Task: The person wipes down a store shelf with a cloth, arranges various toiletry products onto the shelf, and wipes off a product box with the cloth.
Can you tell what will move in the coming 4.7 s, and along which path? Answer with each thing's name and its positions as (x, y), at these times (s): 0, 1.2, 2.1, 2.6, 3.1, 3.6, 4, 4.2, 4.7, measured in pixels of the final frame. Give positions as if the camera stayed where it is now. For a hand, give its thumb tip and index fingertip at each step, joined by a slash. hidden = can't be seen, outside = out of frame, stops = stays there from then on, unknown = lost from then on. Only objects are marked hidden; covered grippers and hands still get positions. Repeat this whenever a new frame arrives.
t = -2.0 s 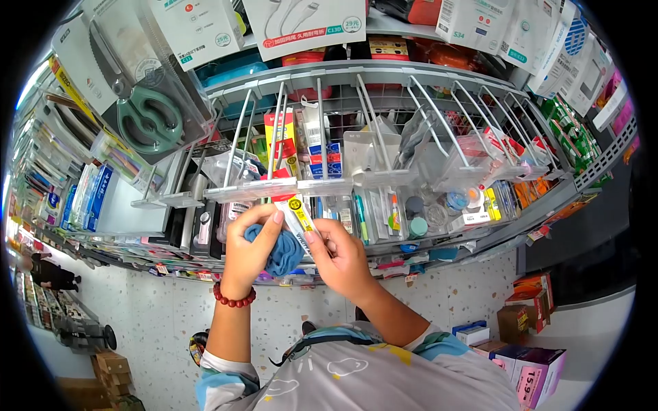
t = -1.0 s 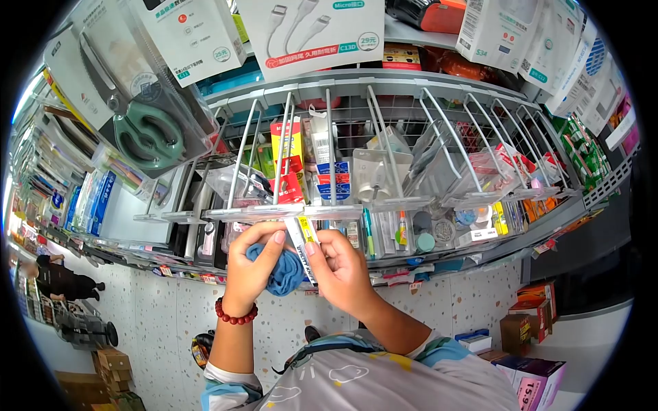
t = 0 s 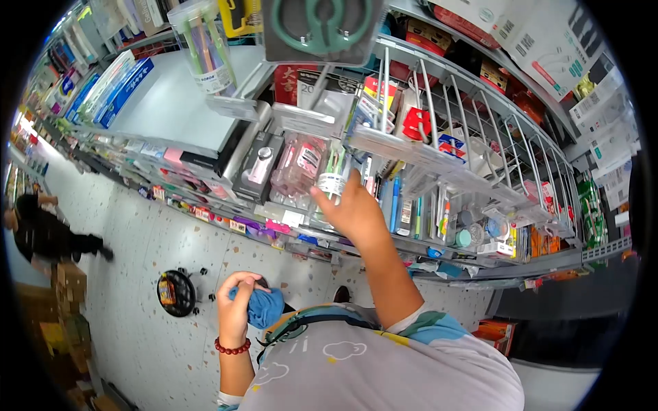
blue cloth: (263, 307) (227, 273) (165, 207) (128, 151) (150, 142) (145, 132) (149, 134) stops
clear tub of toothbrushes: (333, 173) (315, 227) (179, 212) (160, 74) (189, 72) (194, 69) (204, 68) (203, 72) (205, 73)
left hand: (250, 278)/(257, 278) (244, 260)/(253, 265) (191, 272)/(208, 217) (145, 128)/(150, 88) (169, 116)/(178, 75) (166, 125)/(198, 60) (176, 124)/(207, 51) (174, 129)/(207, 55) (172, 129)/(208, 62)
right hand: (317, 192)/(355, 179) (320, 260)/(343, 264) (217, 274)/(233, 227) (159, 143)/(177, 90) (184, 133)/(215, 89) (185, 131)/(248, 53) (186, 134)/(244, 52) (183, 139)/(243, 56) (181, 141)/(244, 57)

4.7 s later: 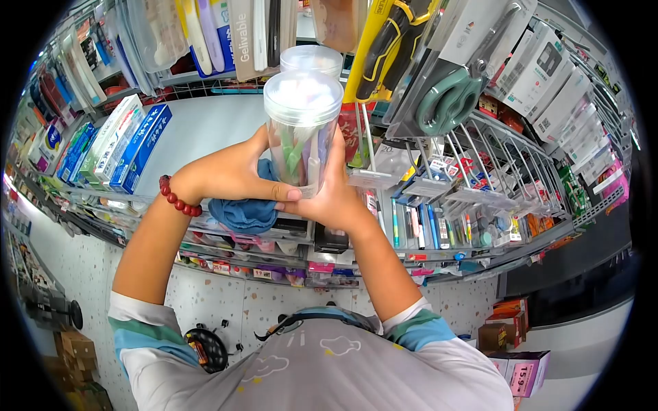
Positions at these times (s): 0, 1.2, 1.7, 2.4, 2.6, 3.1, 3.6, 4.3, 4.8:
blue cloth: (245, 210) (247, 211) (240, 211) (236, 210) (236, 210) (194, 270) (266, 336) (304, 338) (158, 245)
clear tub of toothbrushes: (302, 136) (304, 137) (289, 137) stops
pink Listerine bottle: (375, 213) (375, 213) (375, 213) (375, 213) (375, 213) (375, 213) (375, 212) (320, 296) (153, 179)
left hand: (294, 200)/(295, 121) (297, 203)/(290, 120) (288, 201)/(282, 118) (283, 200)/(283, 120) (278, 202)/(279, 126) (214, 274)/(200, 195) (274, 328)/(284, 305) (326, 327)/(324, 295) (158, 208)/(146, 196)
right hand: (275, 208)/(335, 119) (288, 208)/(335, 123) (273, 212)/(325, 119) (267, 210)/(330, 122) (270, 209)/(331, 123) (352, 244)/(379, 213) (369, 225)/(382, 210) (343, 335)/(331, 332) (276, 333)/(263, 293)

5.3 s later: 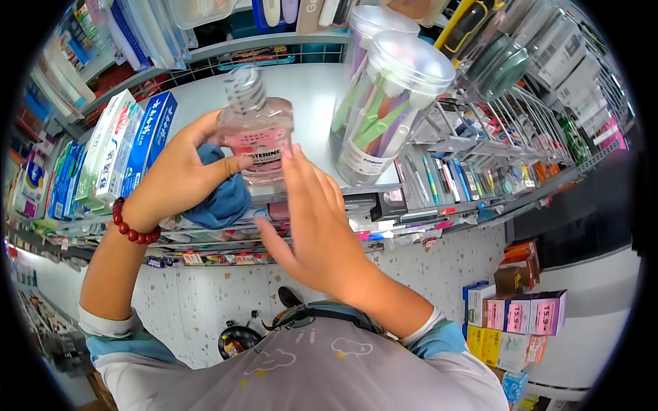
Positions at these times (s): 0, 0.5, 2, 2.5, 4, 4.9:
blue cloth: (218, 196) (232, 178) (372, 312) (387, 251) (246, 204) (252, 210)
pink Listerine bottle: (256, 134) (284, 109) (312, 86) stops
pink Listerine bottle: hidden hidden (399, 171) (442, 203) (284, 138) (299, 139)
left hand: (248, 159)/(251, 116) (280, 140)/(272, 111) (395, 300)/(400, 282) (405, 226)/(402, 208) (288, 163)/(285, 147) (295, 176)/(291, 153)
right hand: (266, 223)/(290, 153) (309, 281)/(313, 242) (399, 201)/(406, 173) (448, 224)/(461, 207) (325, 332)/(308, 308) (327, 332)/(311, 312)

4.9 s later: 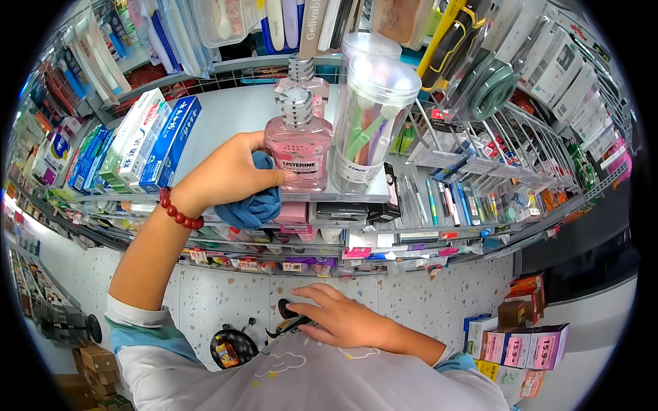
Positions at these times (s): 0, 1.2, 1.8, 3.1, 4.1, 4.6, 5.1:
blue cloth: (251, 201) (245, 204) (240, 154) (245, 165) (147, 208) (239, 330) (310, 327)
narrow black shaver box: (388, 197) (388, 197) (388, 197) (388, 197) (392, 192) (403, 211) (377, 291)
left hand: (290, 177)/(290, 158) (284, 182)/(285, 164) (281, 126)/(287, 96) (283, 147)/(288, 132) (150, 169)/(157, 137) (259, 328)/(262, 303) (339, 333)/(333, 283)
right hand: (306, 330)/(294, 307) (309, 330)/(298, 309) (311, 329)/(302, 309) (314, 327)/(307, 308) (385, 211)/(403, 204) (423, 219)/(412, 226) (344, 321)/(340, 302)

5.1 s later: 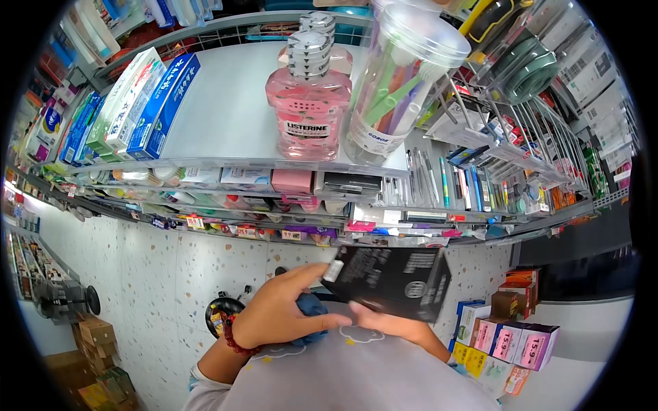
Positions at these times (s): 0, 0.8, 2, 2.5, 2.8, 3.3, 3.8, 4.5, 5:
blue cloth: (311, 314) (148, 209) (170, 177) (180, 303) (237, 319) (267, 318) (269, 313) (270, 301) (122, 268)
narrow black shaver box: (389, 282) (155, 110) (216, 106) (222, 105) stops
wide black shaver box with clear cover: (350, 185) (350, 185) (350, 185) (350, 185) (350, 185) (343, 183) (363, 193) (343, 273) (153, 235)
left hand: (342, 323)/(338, 267) (168, 169)/(160, 110) (211, 156)/(206, 96) (207, 308)/(190, 246) (253, 313)/(248, 275) (290, 309)/(289, 275) (296, 307)/(296, 274) (305, 307)/(297, 254) (143, 266)/(124, 230)
right hand: (347, 308)/(343, 287) (303, 322)/(308, 288) (313, 324)/(312, 297) (393, 209)/(406, 194) (358, 207)/(393, 172) (366, 180)/(378, 181) (388, 202)/(380, 196) (340, 314)/(341, 288) (146, 265)/(112, 208)

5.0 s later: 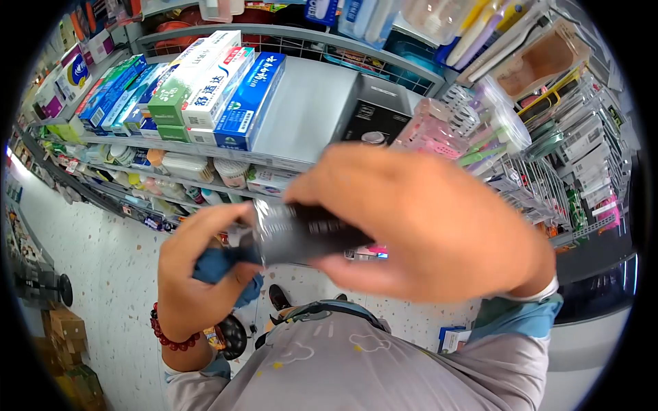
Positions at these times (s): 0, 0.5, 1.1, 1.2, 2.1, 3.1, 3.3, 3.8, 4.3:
blue cloth: (228, 272) (230, 295) (237, 300) (238, 301) (240, 308) (244, 314) stops
narrow black shaver box: (377, 115) (377, 115) (377, 115) (377, 115) (377, 115) (366, 122) (366, 120) (360, 131) (360, 131)
wide black shaver box with clear cover: (306, 232) (268, 75) (278, 87) (281, 92) (287, 104) (304, 110) stops
left hand: (258, 269)/(254, 223) (244, 279)/(246, 255) (257, 288)/(263, 268) (259, 291)/(266, 271) (260, 295)/(267, 279) (262, 302)/(270, 285) stops
right hand: (345, 262)/(309, 192) (265, 62)/(299, 31) (284, 79)/(314, 53) (292, 87)/(318, 51) (274, 94)/(302, 68) (380, 122)/(383, 84) (379, 119)/(384, 91) (327, 117)/(348, 57) (317, 106)/(331, 77)

